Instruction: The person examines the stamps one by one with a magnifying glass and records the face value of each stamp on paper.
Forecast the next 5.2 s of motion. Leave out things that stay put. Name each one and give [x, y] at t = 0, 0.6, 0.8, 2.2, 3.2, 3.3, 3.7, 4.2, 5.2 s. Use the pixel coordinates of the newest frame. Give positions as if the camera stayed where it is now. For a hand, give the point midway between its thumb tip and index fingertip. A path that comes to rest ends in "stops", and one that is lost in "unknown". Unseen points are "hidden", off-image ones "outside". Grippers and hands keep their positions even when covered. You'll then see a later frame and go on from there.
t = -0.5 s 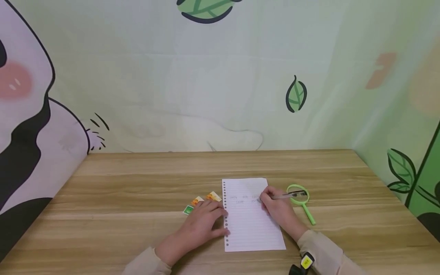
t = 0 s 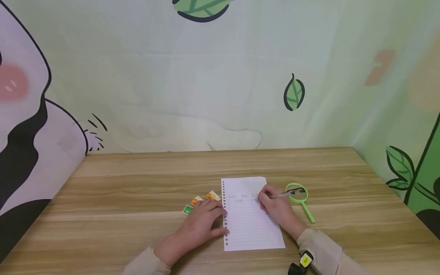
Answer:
clear pen with black grip: [281, 196] [281, 193] [281, 194] [285, 192] [295, 191] [296, 192] [290, 195] [292, 202] [285, 210]
right hand: [255, 193] [256, 193] [255, 193] [255, 185] [262, 183] [262, 183] [266, 184] [275, 178] [272, 182]

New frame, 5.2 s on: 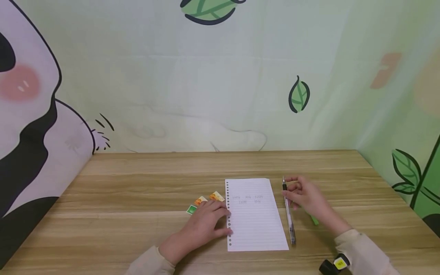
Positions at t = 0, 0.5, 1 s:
right hand: [276, 183] [271, 190] [270, 191]

